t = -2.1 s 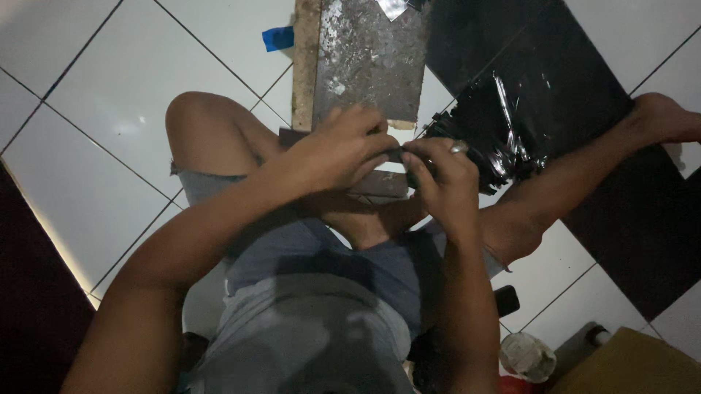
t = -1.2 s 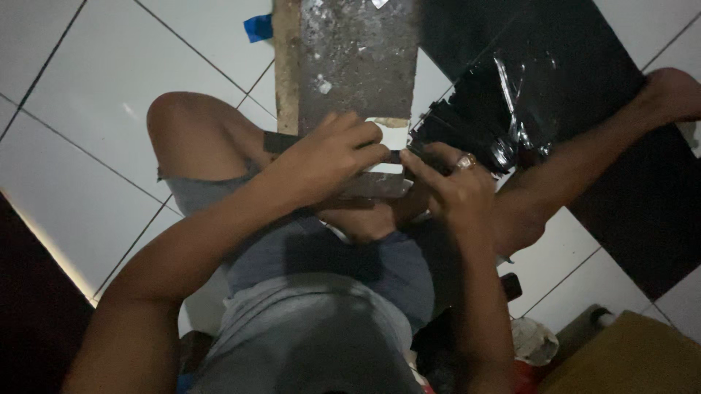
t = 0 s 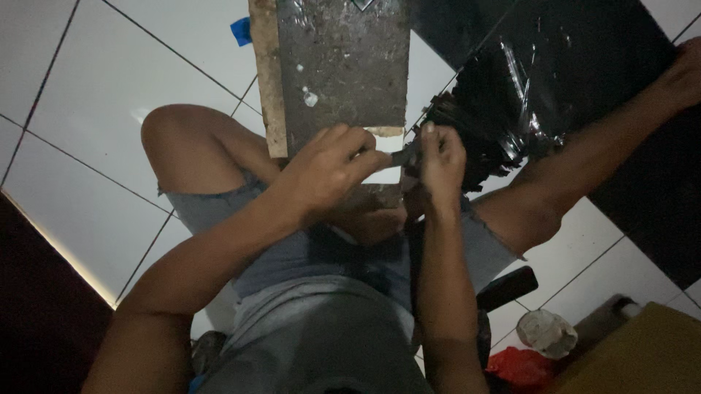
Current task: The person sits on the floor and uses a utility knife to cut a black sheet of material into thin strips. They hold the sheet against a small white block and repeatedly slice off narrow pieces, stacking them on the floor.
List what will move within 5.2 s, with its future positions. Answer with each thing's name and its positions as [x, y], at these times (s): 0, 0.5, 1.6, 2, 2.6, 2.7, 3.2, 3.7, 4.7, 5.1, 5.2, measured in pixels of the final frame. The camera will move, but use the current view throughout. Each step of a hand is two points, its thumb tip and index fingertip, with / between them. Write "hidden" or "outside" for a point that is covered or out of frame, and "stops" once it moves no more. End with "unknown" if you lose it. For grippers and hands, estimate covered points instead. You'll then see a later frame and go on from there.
black plastic strip: [401, 158] [408, 151] [373, 136] [356, 128] [377, 142] [357, 136] [386, 149] [382, 147] [386, 143] [391, 158] [392, 160]
black smartphone: [506, 288] [506, 288] [506, 288] [508, 284] [519, 285] [517, 285] [533, 283] stops
left hand: [373, 178]/[384, 157] [368, 187]/[390, 157] [374, 159]/[374, 120] [329, 119]/[327, 82] [364, 154]/[377, 128] [370, 160]/[386, 138] [357, 161]/[378, 143] [360, 158]/[376, 140] [380, 162]/[394, 145] [363, 178]/[383, 161] [365, 178]/[384, 162]
right hand: [429, 127]/[423, 139] [435, 121]/[433, 134] [502, 217]/[523, 204] [496, 277]/[511, 301] [509, 273]/[526, 295] [515, 265]/[545, 291] [414, 173]/[415, 150] [403, 157]/[397, 138] [389, 138]/[394, 140] [407, 145]/[403, 153] [409, 142]/[404, 151]

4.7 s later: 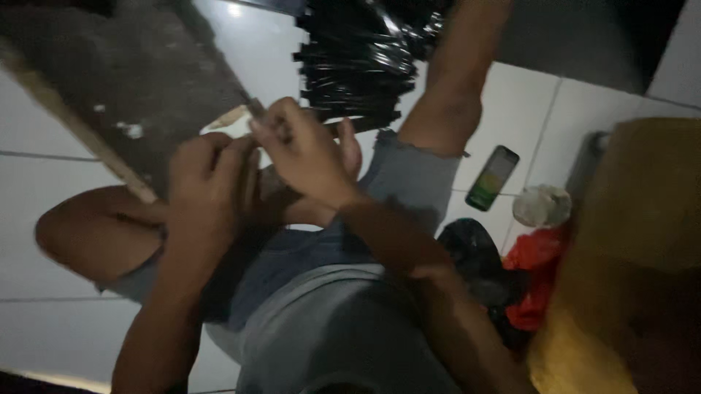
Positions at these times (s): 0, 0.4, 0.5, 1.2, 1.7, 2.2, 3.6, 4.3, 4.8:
black plastic strip: [252, 139] [268, 151] [269, 152] [278, 153] [283, 153] [290, 148] hidden hidden hidden
left hand: [252, 163]/[251, 140] [246, 186]/[250, 162] [247, 185]/[251, 162] [257, 184]/[257, 168] [257, 181]/[260, 165] [259, 181]/[261, 165] [271, 167]/[273, 140] [268, 160]/[273, 136] outside
right hand: [257, 131]/[268, 129] [281, 128]/[287, 136] [279, 124]/[285, 134] [290, 114]/[294, 123] [294, 102]/[299, 113] [294, 93]/[302, 104] [471, 30]/[486, 7] [431, 74]/[434, 63] [424, 89]/[429, 79]

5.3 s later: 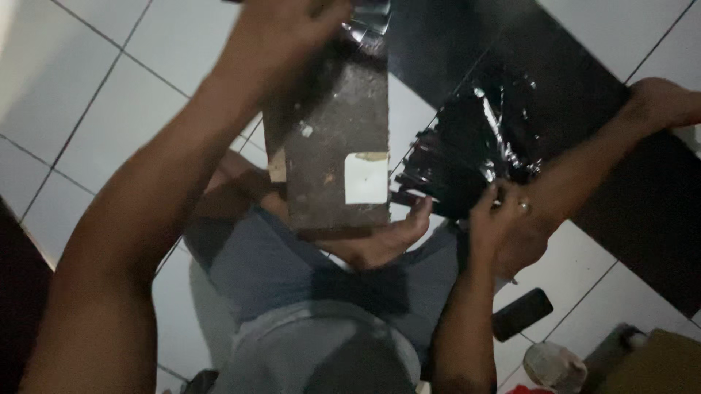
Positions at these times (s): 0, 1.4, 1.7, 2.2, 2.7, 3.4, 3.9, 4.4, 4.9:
black plastic strip: hidden [380, 191] [391, 189] [390, 186] [391, 185] [403, 178] [442, 177] [393, 171] [364, 181]
left hand: [328, 54]/[346, 41] [368, 216]/[374, 190] [373, 199]/[384, 183] [359, 196]/[375, 186] [360, 195]/[377, 180] [366, 197]/[385, 175] [367, 204]/[394, 176] [355, 190]/[386, 155] [348, 199]/[361, 173]
right hand: [493, 186]/[498, 181] [404, 207]/[394, 186] [407, 181]/[403, 183] [410, 166]/[405, 177] [417, 156]/[412, 168] [432, 149]/[430, 157] [512, 181]/[517, 178] [379, 222]/[389, 206] [374, 190]/[373, 172]

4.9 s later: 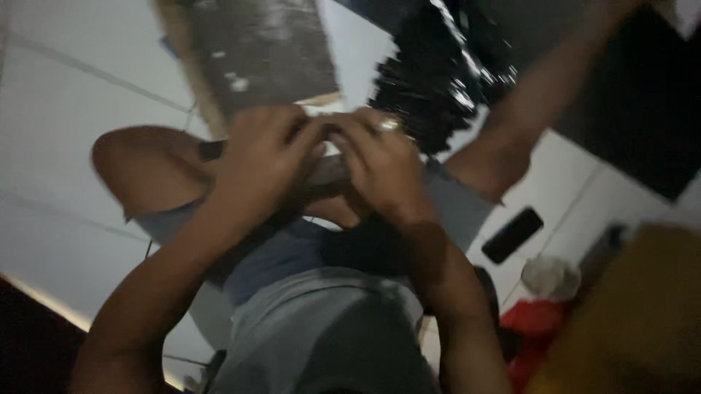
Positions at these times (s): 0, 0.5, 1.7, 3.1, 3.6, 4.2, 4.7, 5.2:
black plastic strip: [326, 131] [326, 143] [344, 133] [352, 137] [355, 138] [374, 133] hidden hidden
left hand: [312, 156]/[321, 122] [317, 158]/[319, 136] [321, 160]/[330, 139] [315, 159]/[334, 138] [318, 162]/[336, 139] [323, 161]/[352, 132] [324, 152]/[340, 124] outside
right hand: [340, 139]/[334, 118] [343, 146]/[335, 131] [358, 116]/[358, 127] [374, 92]/[374, 105] [377, 87]/[378, 101] [396, 86]/[396, 96] [541, 55]/[547, 52] [473, 100]/[481, 93]

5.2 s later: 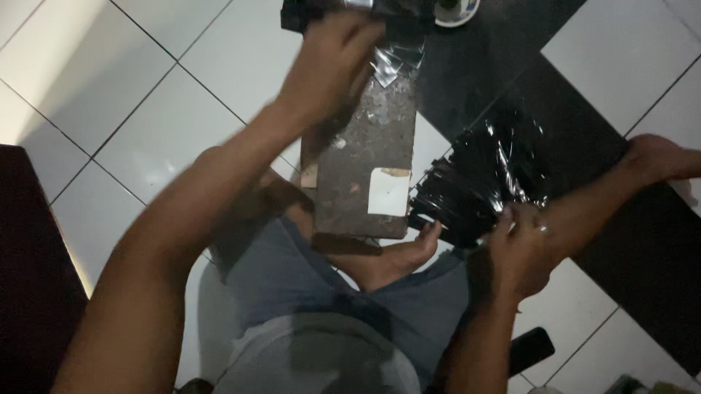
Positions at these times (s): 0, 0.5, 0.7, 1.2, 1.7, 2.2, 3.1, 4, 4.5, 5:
black plastic strip: hidden hidden [345, 191] [395, 214] [394, 213] [399, 215] [408, 210] [420, 209] [442, 217] [399, 207]
right hand: [504, 216]/[511, 213] [477, 237]/[484, 229] [468, 231]/[472, 221] [407, 217]/[408, 203] [412, 223]/[404, 206] [420, 228]/[411, 209] [428, 194]/[422, 201] [445, 189]/[440, 199] [530, 243]/[520, 249] [498, 340]/[524, 377]

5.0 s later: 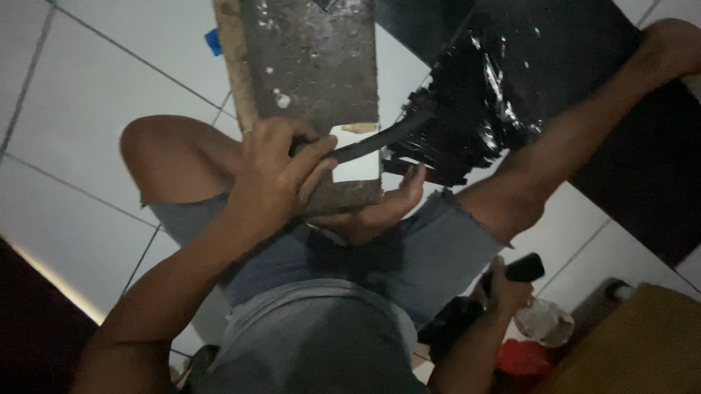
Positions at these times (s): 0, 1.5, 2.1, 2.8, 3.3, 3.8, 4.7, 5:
black plastic strip: [356, 148] [343, 144] [345, 145] [350, 147] [364, 154] [358, 158] [363, 159] [365, 159]
left hand: [326, 168]/[328, 148] [324, 155]/[341, 132] [336, 157]/[344, 136] [329, 162]/[343, 146] [352, 170]/[354, 157] [339, 178]/[351, 160] stops
right hand: [496, 257]/[525, 286] [326, 202]/[353, 146] [361, 155]/[352, 135] [365, 179]/[360, 143] [377, 151]/[370, 156] [370, 143]/[369, 154] [389, 127]/[380, 140] [388, 123]/[382, 138]

